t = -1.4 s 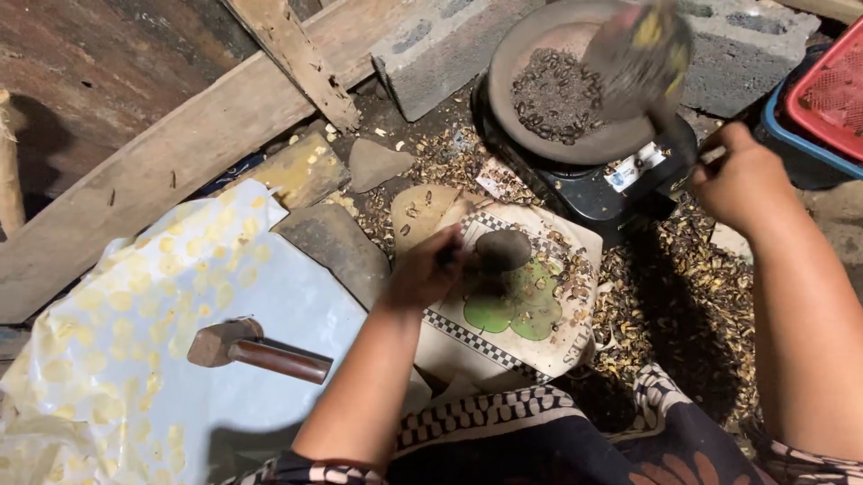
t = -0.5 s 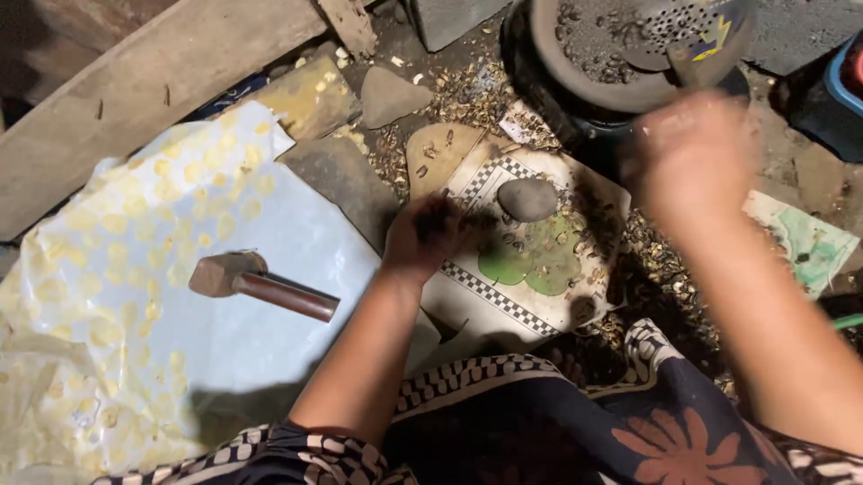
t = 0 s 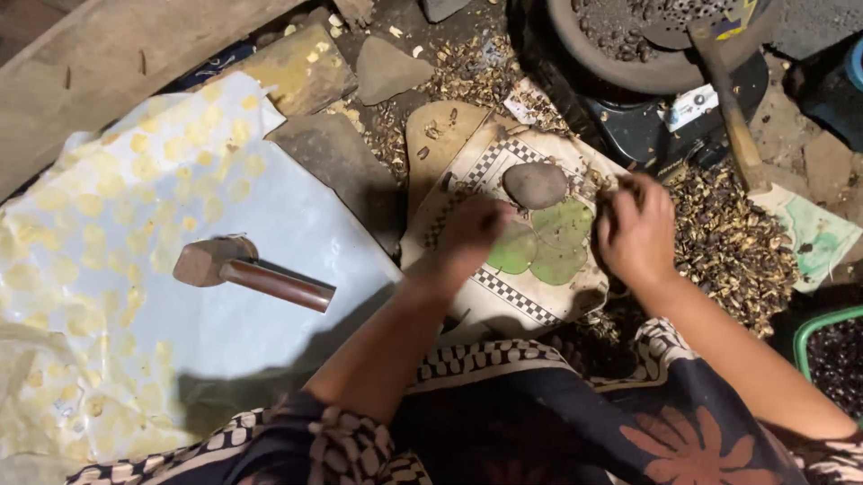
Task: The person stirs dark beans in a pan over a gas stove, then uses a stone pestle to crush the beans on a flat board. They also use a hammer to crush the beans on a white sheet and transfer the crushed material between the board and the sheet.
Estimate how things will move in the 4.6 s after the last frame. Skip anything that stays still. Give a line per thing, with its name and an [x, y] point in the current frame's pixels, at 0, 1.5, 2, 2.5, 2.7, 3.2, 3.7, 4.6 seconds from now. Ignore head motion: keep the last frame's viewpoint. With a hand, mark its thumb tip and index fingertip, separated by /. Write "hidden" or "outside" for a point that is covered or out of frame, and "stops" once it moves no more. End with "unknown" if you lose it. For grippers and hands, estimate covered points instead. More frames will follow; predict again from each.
round grey stone pestle: [535, 185] [546, 223] [533, 206] [508, 215] [524, 195] [558, 214] [515, 198] [506, 204]
left hand: [510, 219]/[509, 225] [515, 223]/[513, 213] [496, 220]/[498, 204] [490, 226]/[489, 202] [487, 223]/[489, 206] [493, 229]/[490, 215] [492, 222]/[486, 204] [490, 225]/[482, 201]
right hand: [592, 213]/[597, 194] [541, 243]/[550, 205] [523, 221]/[535, 188] [508, 236]/[506, 198] [515, 221]/[528, 189] [550, 237]/[557, 198] [512, 220]/[515, 182] [506, 229]/[506, 189]

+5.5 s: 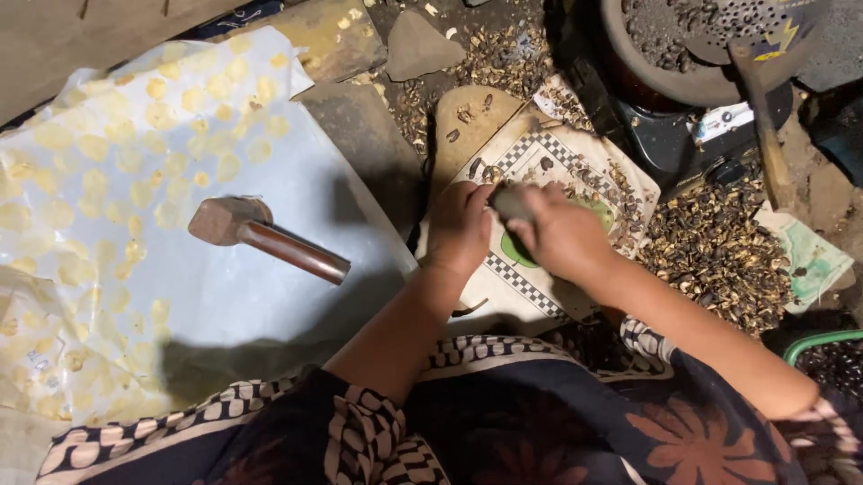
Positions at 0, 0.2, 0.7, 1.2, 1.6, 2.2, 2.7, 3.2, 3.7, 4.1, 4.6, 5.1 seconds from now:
round grey stone pestle: [512, 205] [523, 194] [523, 201] [514, 200] [490, 206] [498, 190] [490, 191] [566, 197] [579, 190] stops
left hand: [491, 212]/[492, 196] [484, 209]/[490, 198] [496, 215]/[494, 201] [480, 210]/[479, 199] [473, 210]/[472, 201] [471, 214]/[462, 179] [463, 220]/[456, 185] [464, 219]/[462, 188] [465, 219]/[468, 189] [467, 218]/[470, 190] [476, 220]/[480, 204] [484, 209]/[480, 207]
right hand: [517, 229]/[520, 187] [520, 219]/[529, 181] [522, 226]/[528, 189] [516, 229]/[523, 194] [495, 230]/[497, 193] [497, 223]/[503, 186] [491, 218]/[494, 184] [570, 222]/[564, 174] [540, 255]/[537, 246] [545, 248]/[541, 231] [516, 251]/[517, 240] [532, 227]/[527, 224]

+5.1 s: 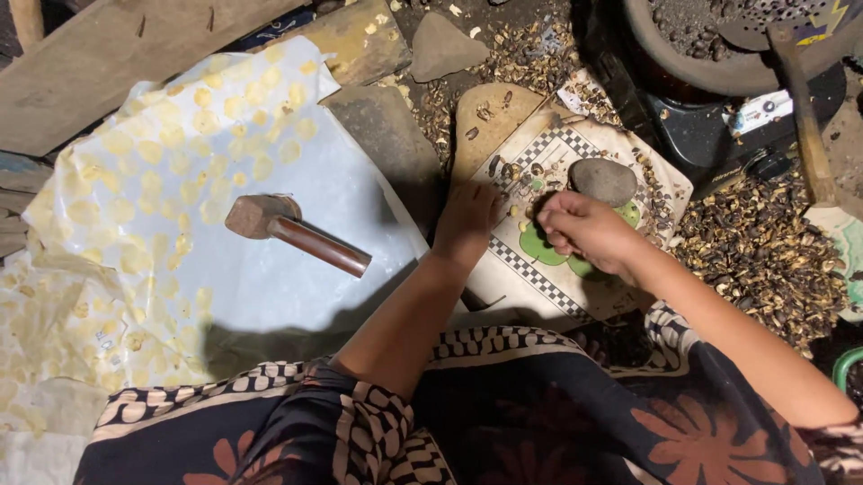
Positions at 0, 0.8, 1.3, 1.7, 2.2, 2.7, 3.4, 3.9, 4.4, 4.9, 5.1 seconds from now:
hammer with brown handle: [286, 229] [286, 229] [286, 229] [286, 229] [315, 210] [323, 120] [322, 137] [265, 104] [282, 153] [248, 125] [274, 113]
handful of pale yellow kernels: hidden [469, 213] [486, 201] [257, 100] hidden hidden hidden hidden hidden hidden hidden
left hand: [502, 200]/[498, 198] [479, 184]/[478, 193] [487, 175]/[496, 179] [285, 82]/[306, 47] [277, 182]/[282, 175] [290, 176]/[286, 173] [289, 202]/[274, 189] [294, 178]/[288, 179] [247, 224]/[240, 213] [272, 207]/[257, 198] [256, 215]/[247, 209]
right hand: [547, 218]/[542, 215] [518, 229]/[524, 218] [508, 212]/[513, 186] [435, 231]/[461, 216] [303, 230]/[333, 212] [294, 144]/[308, 151] [301, 160]/[333, 138] [250, 131]/[269, 128] [269, 182]/[301, 162] [243, 161]/[263, 152] [266, 155]/[274, 150]

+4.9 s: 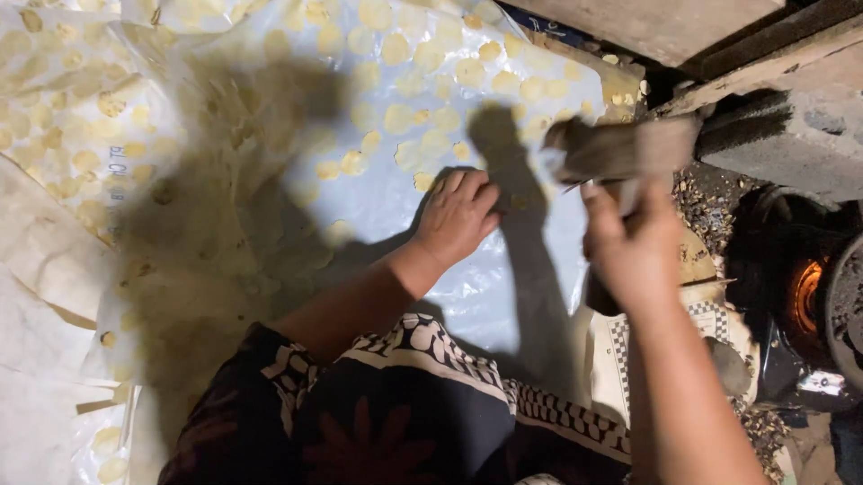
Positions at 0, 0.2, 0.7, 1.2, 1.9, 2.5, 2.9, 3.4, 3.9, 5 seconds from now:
hammer with brown handle: [620, 175] [665, 192] [596, 190] [513, 198] [494, 188] [501, 157] [532, 151] [468, 203] [468, 188] [440, 213]
left hand: [495, 214]/[489, 196] [476, 210]/[475, 200] [483, 199]/[481, 190] [442, 199]/[446, 194] [445, 235]/[434, 186] [422, 221]/[419, 210] [440, 205]/[430, 197] [406, 229]/[406, 215] [409, 212]/[407, 205] [362, 215]/[359, 207]
right hand: [585, 198]/[603, 202] [607, 208]/[622, 213] [562, 211]/[581, 223] [506, 216]/[535, 214] [485, 208]/[516, 203] [488, 182]/[517, 175] [509, 178]/[514, 207] [459, 225]/[489, 217] [458, 209]/[482, 208] [432, 241]/[460, 229]

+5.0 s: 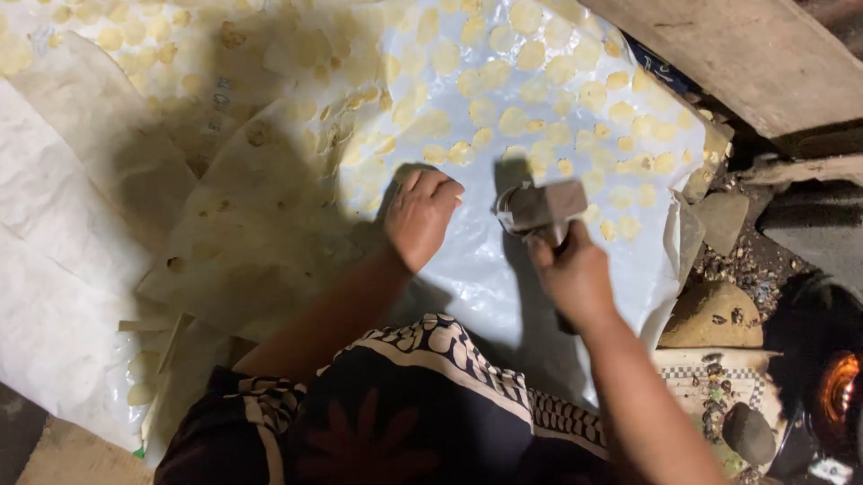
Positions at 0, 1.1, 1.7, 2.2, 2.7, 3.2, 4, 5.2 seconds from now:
hammer with brown handle: [549, 220] [709, 123] [530, 146] [562, 137] [449, 177] [457, 166] [584, 246] [588, 254]
left hand: [459, 201]/[459, 192] [487, 168]/[479, 143] [417, 193]/[415, 180] [433, 184]/[430, 147] [379, 179]/[388, 162] [386, 182]/[400, 169] [527, 211]/[545, 194] unknown
right hand: [532, 244]/[559, 239] [605, 206]/[613, 217] [510, 180]/[539, 172] [533, 167]/[541, 190] [453, 209]/[480, 203] [456, 208]/[485, 191] [568, 273]/[592, 261] outside

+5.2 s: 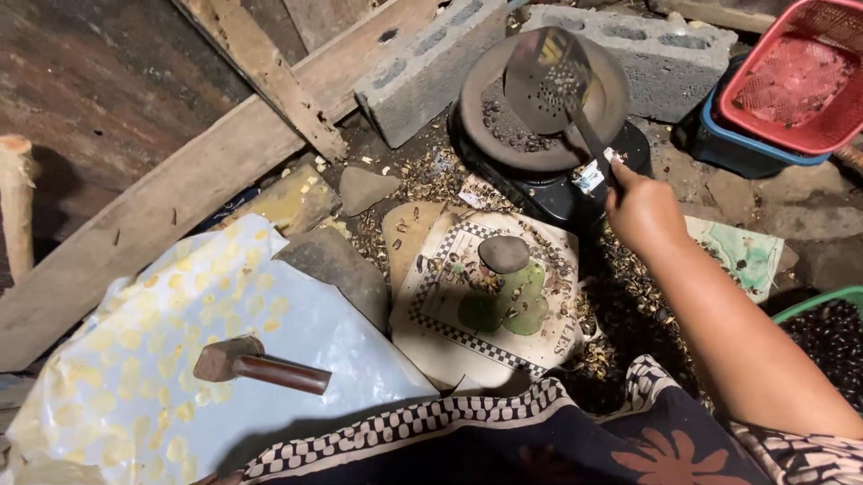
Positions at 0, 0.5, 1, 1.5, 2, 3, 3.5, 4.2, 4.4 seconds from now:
perforated metal spatula with wooden handle: [574, 112] [575, 137] [579, 128] [604, 124] [582, 134] [564, 137] stops
round grey stone pestle: [504, 253] [504, 253] [504, 253] [504, 253] [504, 253] [504, 253] [517, 256] [634, 252] [503, 294]
white board with green apple print and checkered border: [492, 296] [492, 296] [492, 296] [492, 296] [492, 296] [492, 296] [496, 301] [561, 280] [502, 296]
right hand: [615, 196]/[613, 169] [603, 187]/[600, 176] [611, 188]/[609, 175] [633, 185]/[643, 176] [633, 197]/[638, 185] [555, 212]/[563, 190] [515, 274]/[514, 230] [624, 279]/[647, 200] [510, 314]/[497, 275]

